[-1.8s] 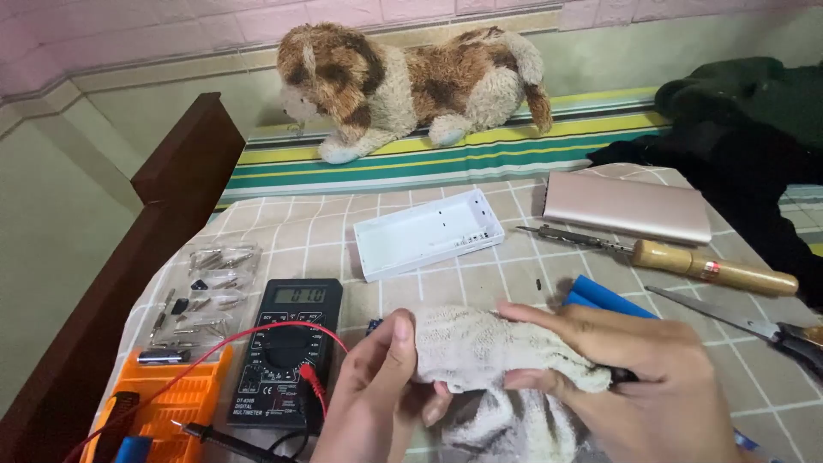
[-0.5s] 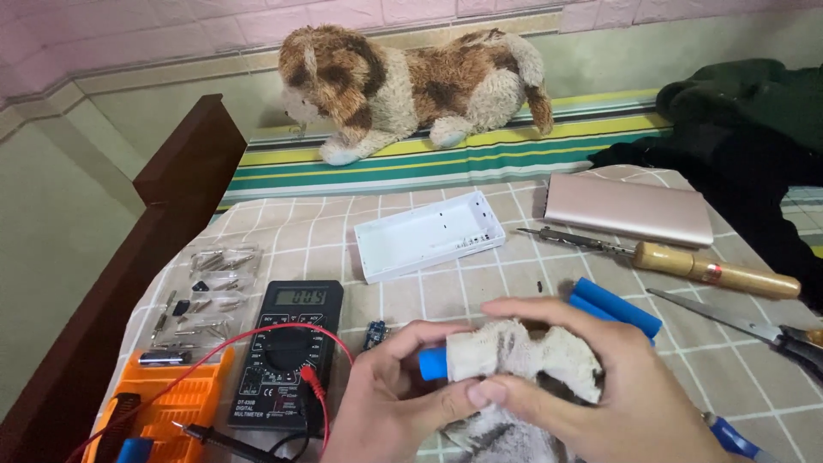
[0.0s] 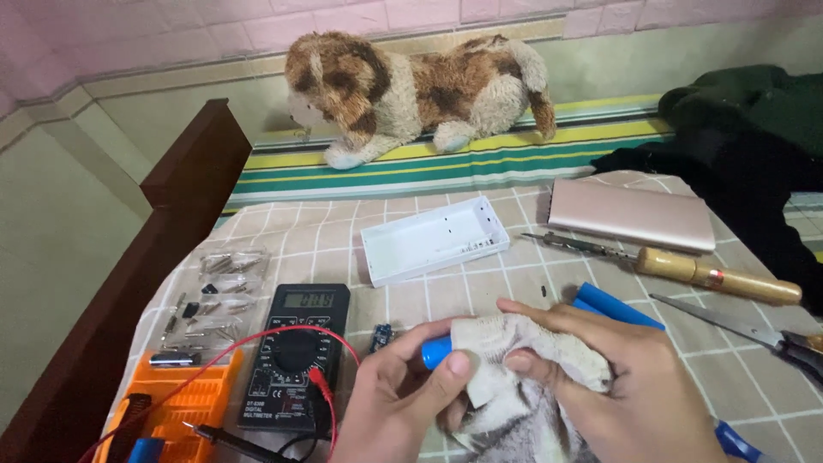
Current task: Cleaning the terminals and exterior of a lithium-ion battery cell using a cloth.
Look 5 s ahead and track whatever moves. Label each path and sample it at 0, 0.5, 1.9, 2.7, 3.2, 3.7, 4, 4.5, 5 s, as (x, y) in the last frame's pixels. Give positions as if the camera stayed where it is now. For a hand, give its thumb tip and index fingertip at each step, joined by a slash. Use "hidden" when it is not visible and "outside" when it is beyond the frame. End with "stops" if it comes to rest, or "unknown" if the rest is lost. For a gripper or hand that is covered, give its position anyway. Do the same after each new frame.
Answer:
dirty white cloth: (514, 379) (515, 386) (522, 360) (527, 361) (525, 359) (518, 357) (511, 345) (524, 345) (539, 344)
blue cylindrical battery cell: (438, 352) (436, 350) (419, 352) (418, 353) (419, 352) (422, 352) (432, 346) (437, 345) (453, 343)
left hand: (470, 357)/(478, 329) (468, 352)/(482, 338) (449, 350)/(463, 327) (448, 351)/(464, 329) (449, 353)/(463, 328) (455, 353)/(469, 329) (462, 353)/(470, 320) (460, 345)/(453, 339) (436, 329)/(451, 324)
right hand: (513, 361)/(502, 301) (504, 363)/(504, 310) (503, 358)/(496, 308) (507, 362)/(500, 309) (506, 361)/(498, 308) (500, 361)/(495, 310) (507, 351)/(496, 299) (511, 346)/(500, 299) (556, 317)/(534, 295)

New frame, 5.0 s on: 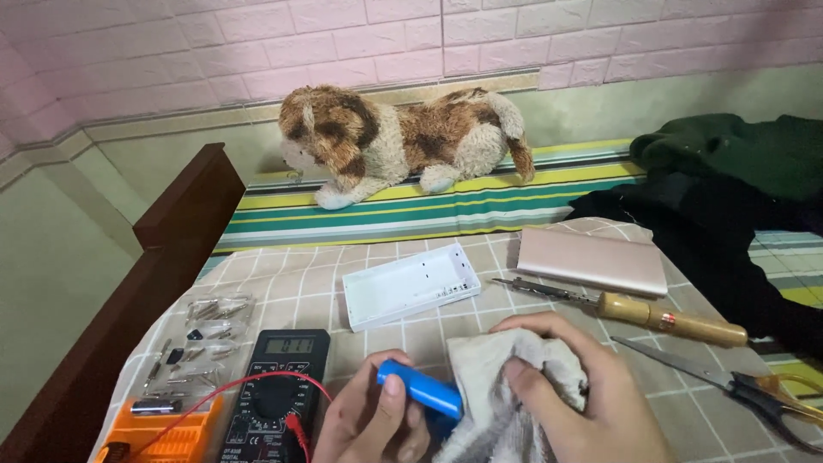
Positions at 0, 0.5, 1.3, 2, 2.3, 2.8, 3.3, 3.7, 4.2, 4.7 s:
dirty white cloth: (499, 388) (471, 400) (475, 412) (490, 428) (468, 441) (473, 442) (481, 429) (478, 434) (488, 425) (478, 440)
blue cylindrical battery cell: (420, 388) (402, 371) (408, 367) (412, 389) (384, 421) (399, 390) (410, 380) (406, 384) (423, 382) (409, 380)
left hand: (404, 375)/(419, 369) (416, 390)/(420, 368) (417, 386)/(433, 357) (395, 378)/(433, 367) (415, 393)/(419, 401) (413, 392)/(435, 376) (409, 387)/(420, 370) (418, 389)/(423, 372) (412, 388)/(431, 372) (401, 384)/(427, 369)
right hand: (513, 363)/(494, 341) (461, 419)/(453, 373) (458, 424)/(481, 397) (492, 363)/(476, 356) (465, 408)/(443, 361) (463, 413)/(447, 365) (477, 387)/(460, 349) (471, 395)/(460, 358) (488, 375)/(471, 347) (466, 415)/(455, 371)

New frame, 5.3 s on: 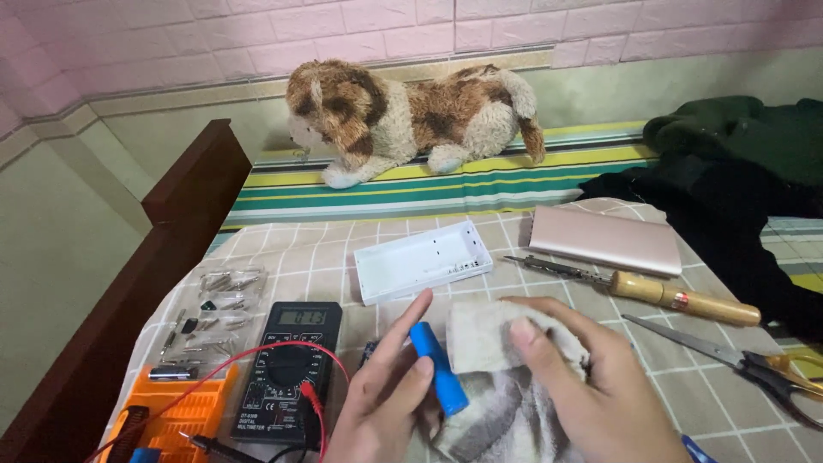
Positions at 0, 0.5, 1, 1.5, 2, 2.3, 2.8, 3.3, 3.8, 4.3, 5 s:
dirty white cloth: (504, 370) (495, 379) (489, 394) (492, 386) (485, 392) (490, 395) (495, 391) (483, 398) (484, 402) (480, 433) (494, 388)
blue cylindrical battery cell: (438, 368) (433, 363) (417, 387) (412, 379) (429, 357) (435, 366) (437, 361) (428, 354) (435, 375) (432, 366) (434, 365)
left hand: (430, 356)/(427, 293) (432, 360)/(422, 364) (452, 373)/(454, 369) (443, 371)/(456, 370) (443, 377)/(447, 346) (463, 401)/(458, 354) (442, 377)/(437, 339) (428, 361)/(448, 351) (446, 383)/(427, 406) (421, 357)/(447, 377) (446, 380)/(454, 351)
right hand: (516, 323)/(507, 310) (505, 335)/(479, 298) (480, 378)/(467, 334) (477, 391)/(472, 339) (479, 404)/(470, 351) (462, 414)/(480, 377) (458, 404)/(474, 371) (469, 404)/(454, 344) (482, 382)/(488, 390) (458, 461)/(434, 390) (467, 398)/(468, 334)

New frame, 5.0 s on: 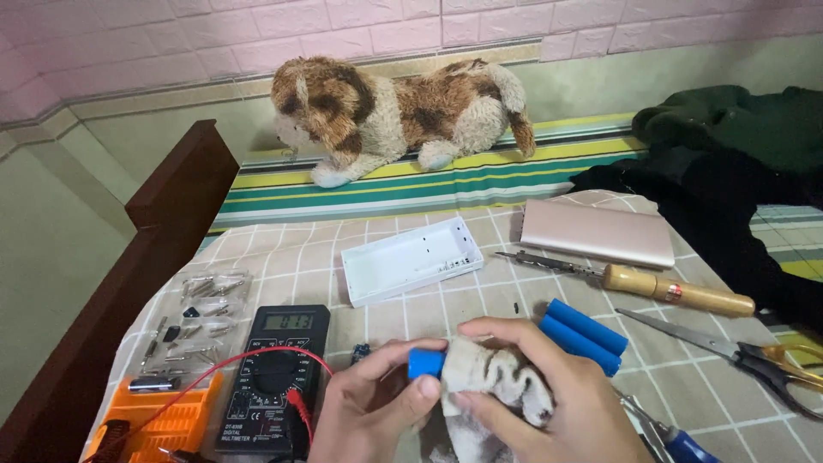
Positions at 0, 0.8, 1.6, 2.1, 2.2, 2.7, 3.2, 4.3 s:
dirty white cloth: (489, 386) (491, 401) (473, 395) (476, 392) (476, 390) (457, 391) (471, 386) (495, 393)
blue cylindrical battery cell: (427, 364) (441, 389) hidden hidden hidden hidden hidden (435, 377)
left hand: (440, 380)/(447, 350) (433, 385)/(462, 349) (426, 371)/(421, 391) (462, 387)/(461, 357) (452, 387)/(455, 368) (389, 343)/(414, 389) (422, 364)/(424, 375) (473, 415)/(458, 334)
right hand: (461, 397)/(461, 331) (462, 414)/(464, 370) (464, 409)/(449, 360) (484, 417)/(463, 358) (493, 420)/(469, 353) (459, 427)/(445, 338) (504, 360)/(482, 334) (464, 388)/(454, 363)

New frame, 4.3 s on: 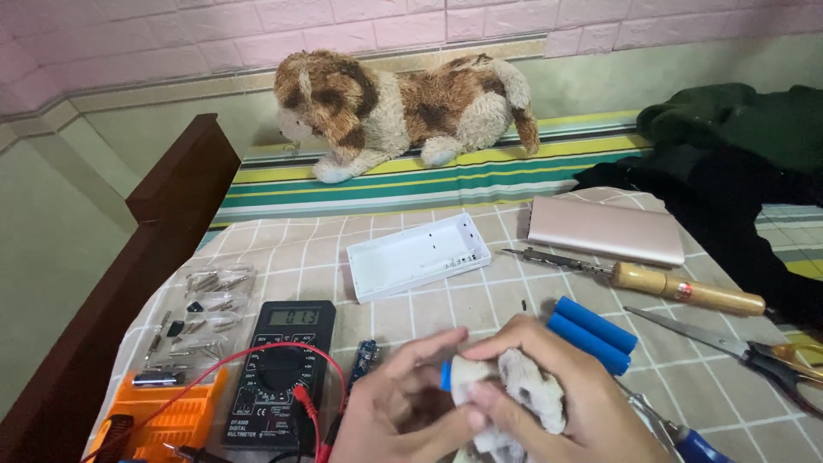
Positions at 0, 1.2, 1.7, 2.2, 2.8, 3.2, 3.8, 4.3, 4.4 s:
dirty white cloth: (508, 392) (522, 402) (542, 372) (543, 385) (551, 372) (526, 385) (513, 387) (510, 399) (516, 403)
blue cylindrical battery cell: (446, 376) (438, 404) (460, 370) (453, 371) (460, 364) (445, 386) (452, 383) (432, 367) (432, 369)
left hand: (486, 415)/(469, 332) (433, 352)/(430, 401) (441, 362)/(449, 390) (456, 373)/(466, 369) (441, 371)/(456, 367) (424, 364)/(448, 400) (423, 350)/(424, 385) (450, 368)/(431, 392) (447, 368)/(433, 402)
right hand: (476, 387)/(466, 361) (470, 420)/(480, 363) (489, 392)/(509, 340) (504, 388)/(510, 347) (531, 343)/(520, 318) (483, 391)/(476, 352) (474, 378)/(464, 359) (471, 414)/(476, 361) (467, 421)/(474, 360)

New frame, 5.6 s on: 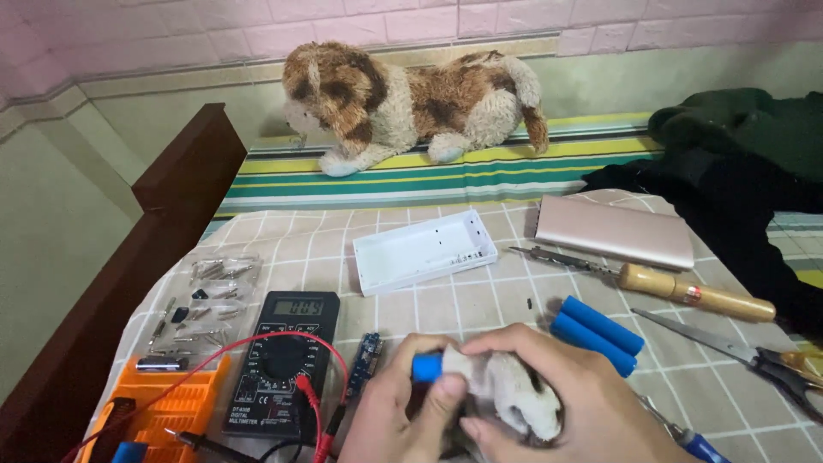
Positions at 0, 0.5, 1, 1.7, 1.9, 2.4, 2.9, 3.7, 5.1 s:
dirty white cloth: (508, 392) (478, 398) (480, 414) (488, 429) (490, 433) (488, 420) (480, 421) (484, 418) (482, 404)
blue cylindrical battery cell: (428, 368) (416, 347) hidden hidden hidden hidden hidden hidden hidden
left hand: (460, 377)/(460, 354) (427, 356)/(460, 327) (426, 346)/(453, 362) (410, 333)/(438, 411) (407, 335)/(461, 353) (410, 333)/(429, 399) (421, 331)/(398, 405) (419, 330)/(459, 340) (454, 366)/(472, 349)
right hand: (470, 424)/(462, 353) (475, 393)/(457, 330) (480, 386)/(454, 337) (485, 411)/(447, 325) (488, 418)/(451, 337) (493, 370)/(472, 338) (488, 387)/(470, 345) (481, 401)/(467, 345) (487, 374)/(477, 329)

